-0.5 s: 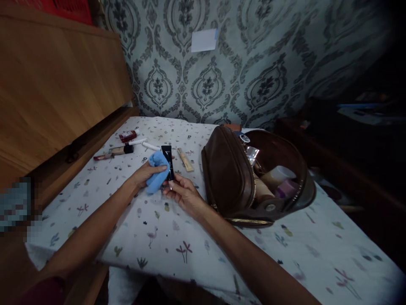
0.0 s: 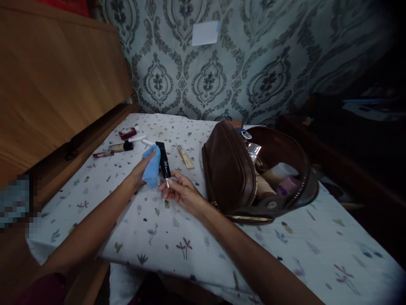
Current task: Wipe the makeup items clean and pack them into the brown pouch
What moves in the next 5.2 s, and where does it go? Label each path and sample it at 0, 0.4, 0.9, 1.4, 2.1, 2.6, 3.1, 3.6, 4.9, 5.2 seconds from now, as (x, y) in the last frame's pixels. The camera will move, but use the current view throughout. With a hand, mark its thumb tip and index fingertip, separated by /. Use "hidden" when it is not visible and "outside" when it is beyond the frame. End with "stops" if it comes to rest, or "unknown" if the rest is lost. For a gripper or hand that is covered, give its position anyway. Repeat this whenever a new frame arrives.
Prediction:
blue cleaning cloth: (152, 167) (157, 168) (161, 178) (160, 179) (158, 176) (164, 183) (173, 192) (172, 190) (172, 191) (173, 186)
black tube with silver cap: (164, 164) (169, 162) (192, 167) (193, 168) (190, 170) (189, 166) (202, 169) (286, 159) (269, 146) (268, 150)
left hand: (159, 150)/(161, 157) (166, 159)/(170, 163) (168, 181)/(178, 167) (168, 176)/(168, 172) (170, 170)/(163, 170) unknown
right hand: (167, 179)/(168, 178) (167, 178)/(166, 178) (176, 168)/(176, 170) (177, 169)/(174, 172) (177, 169)/(179, 169) (173, 171)/(179, 168) (192, 188)/(199, 186) (284, 174)/(288, 164) (275, 133)/(270, 138) (264, 143)/(269, 160)

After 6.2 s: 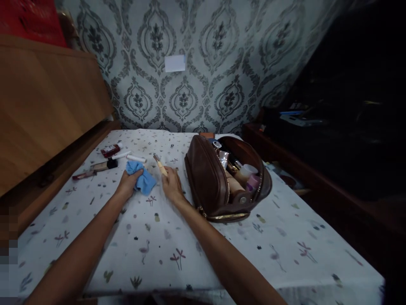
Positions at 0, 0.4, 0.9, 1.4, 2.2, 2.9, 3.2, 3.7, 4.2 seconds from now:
blue cleaning cloth: (141, 177) (143, 171) (144, 181) (141, 180) (141, 180) (146, 177) (155, 185) (142, 191) (137, 193)
beige tube with metallic cap: (161, 167) (154, 177) (155, 182) (158, 183) (155, 182) (157, 185) (163, 175) (157, 183) (154, 187)
left hand: (146, 169)/(140, 169) (135, 156)/(148, 161) (154, 174)/(148, 174) (149, 169)/(144, 178) (149, 169)/(145, 174) (150, 164)/(155, 170) (162, 176)/(164, 179) (154, 186)/(151, 193) (147, 198)/(148, 196)
right hand: (164, 176)/(161, 169) (153, 184)/(154, 183) (155, 186)/(156, 189) (158, 186)/(162, 181) (156, 188)/(160, 184) (156, 182)/(157, 190) (159, 181)/(163, 191) (158, 179)/(160, 172) (158, 179)/(161, 179)

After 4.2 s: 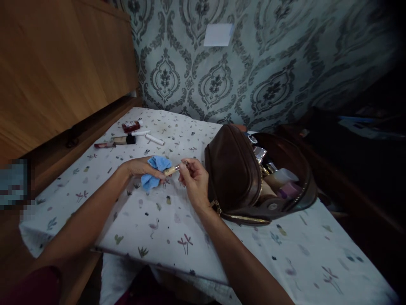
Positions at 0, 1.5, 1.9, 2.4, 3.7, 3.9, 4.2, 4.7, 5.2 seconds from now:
blue cleaning cloth: (155, 172) (157, 156) (168, 165) (186, 178) (196, 218) (196, 219) (197, 220) (199, 218) (171, 170)
beige tube with metallic cap: (173, 169) (170, 163) (220, 183) (217, 195) (314, 192) (297, 177) (272, 165) (270, 177) (270, 177)
left hand: (166, 180)/(165, 178) (178, 157)/(172, 153) unknown
right hand: (180, 163)/(182, 163) (176, 170)/(179, 167) (231, 188)/(231, 196) (238, 204)/(240, 210) (329, 182)/(325, 199) (316, 175)/(308, 173) (287, 163)/(277, 162) (317, 162)/(297, 165) (279, 176)/(277, 193)

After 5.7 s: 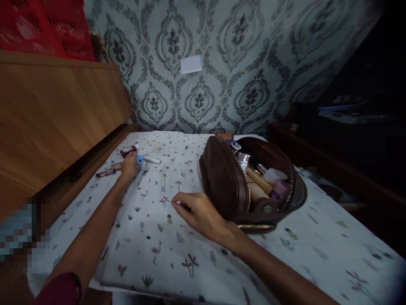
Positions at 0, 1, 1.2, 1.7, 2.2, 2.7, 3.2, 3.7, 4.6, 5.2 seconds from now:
blue cleaning cloth: (140, 159) (163, 197) (166, 200) (153, 189) (156, 189) (159, 194) (161, 197) (160, 196) (162, 200) (155, 201)
white tube with black cap: (147, 162) (168, 177) (168, 177) (168, 193) (170, 197) (176, 194) (177, 195) (175, 194) (172, 197) (163, 190)
left hand: (137, 163)/(140, 154) (173, 188)/(173, 183) (178, 195)/(175, 186) (161, 179)/(161, 175) (159, 183)/(159, 184) (169, 195)/(169, 193) (171, 197)/(169, 196) (170, 197)/(166, 197) (170, 201)/(167, 198) (166, 181)/(161, 183)
right hand: (175, 204)/(172, 209) (173, 199)/(172, 191) (174, 206)/(176, 198) (175, 207)/(174, 202) (177, 205)/(175, 201) (182, 194)/(182, 189) (184, 191)/(187, 195) (183, 193)/(185, 193) (184, 200)/(184, 201) (178, 202)/(184, 201)

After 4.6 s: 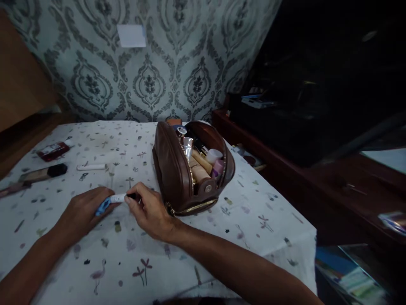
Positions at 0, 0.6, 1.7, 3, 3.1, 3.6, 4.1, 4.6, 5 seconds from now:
blue cleaning cloth: (103, 206) (84, 213) (133, 220) (154, 223) (154, 223) stops
white tube with black cap: (119, 198) (108, 194) (161, 202) (237, 176) (240, 169) (212, 153) (209, 155) (208, 157) (202, 157)
left hand: (115, 204)/(113, 201) (100, 183)/(96, 186) (144, 179)/(134, 184) (165, 192)/(158, 194) (165, 192)/(159, 194) (165, 194)/(161, 197) (164, 195)/(160, 198) (165, 197)/(161, 200) (167, 200)/(163, 203)
right hand: (126, 199)/(127, 200) (119, 205)/(127, 201) (184, 223)/(183, 220) (251, 190)/(254, 189) (261, 178)/(259, 174) (211, 129)/(206, 129) (213, 158)/(213, 158) (223, 159)/(210, 162) (207, 158)/(201, 160)

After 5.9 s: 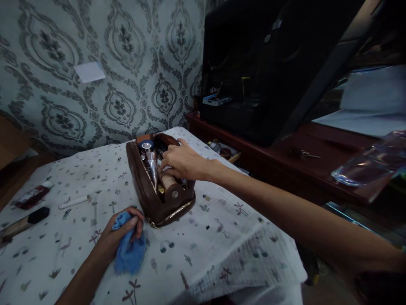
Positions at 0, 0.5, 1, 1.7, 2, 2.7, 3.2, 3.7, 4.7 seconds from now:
blue cleaning cloth: (129, 246) (127, 245) (117, 244) (80, 226) (30, 240) (44, 239) (81, 255) (89, 240) (66, 242)
pink lip gloss tube: hidden outside outside outside outside (51, 220) (103, 228) (109, 229) (104, 233)
left hand: (138, 217)/(141, 220) (138, 215)/(141, 219) (126, 212)/(134, 214) (76, 204)/(79, 205) (11, 236)/(14, 222) (48, 215)/(52, 223) (94, 263)/(98, 234) (85, 245)/(93, 240) (72, 240)/(79, 237)
right hand: (168, 169)/(164, 173) (165, 162)/(164, 167) (164, 169)/(163, 175) (147, 189)/(143, 188) (112, 249)/(99, 257) (103, 229)/(98, 219) (106, 236)/(101, 225) (110, 235)/(105, 233) (107, 238)/(108, 235)

